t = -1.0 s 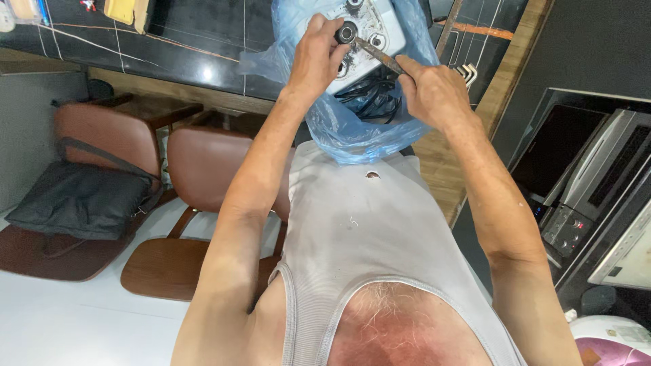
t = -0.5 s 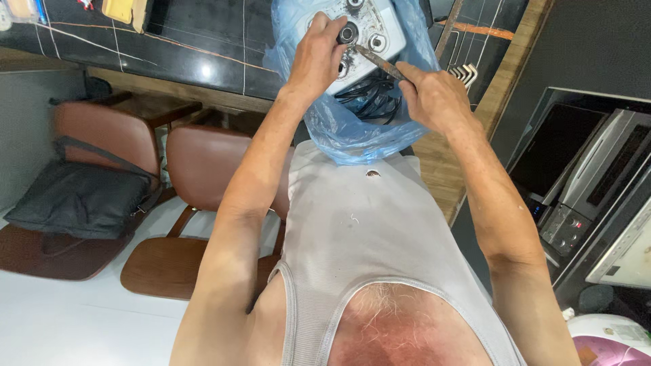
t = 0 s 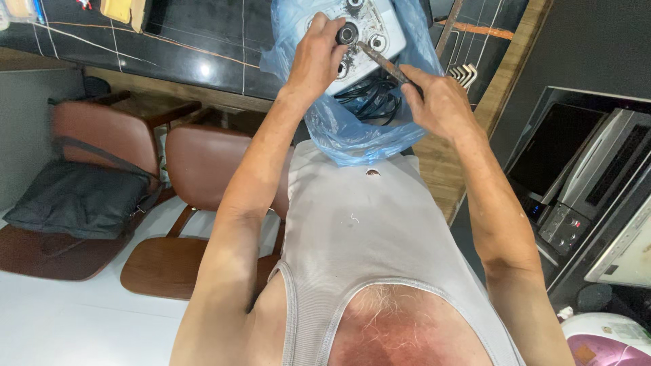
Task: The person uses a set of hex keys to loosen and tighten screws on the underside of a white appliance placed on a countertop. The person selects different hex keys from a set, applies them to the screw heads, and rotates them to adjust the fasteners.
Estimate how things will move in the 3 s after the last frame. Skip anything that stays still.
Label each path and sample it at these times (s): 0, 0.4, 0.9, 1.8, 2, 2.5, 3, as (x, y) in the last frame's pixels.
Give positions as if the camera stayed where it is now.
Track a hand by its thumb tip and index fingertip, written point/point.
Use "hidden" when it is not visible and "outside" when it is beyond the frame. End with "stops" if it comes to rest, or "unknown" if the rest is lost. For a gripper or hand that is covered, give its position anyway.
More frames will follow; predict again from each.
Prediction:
flat metal blade tool with dark handle: (390, 67) (417, 48) (402, 56) (393, 67) (384, 68) (376, 57) (371, 56)
right hand: (406, 88)/(404, 66) (423, 78)/(428, 52) (412, 86)/(418, 62) (400, 93)/(404, 69) (400, 94)/(399, 71) (399, 81)/(396, 67) (390, 71)/(391, 66)

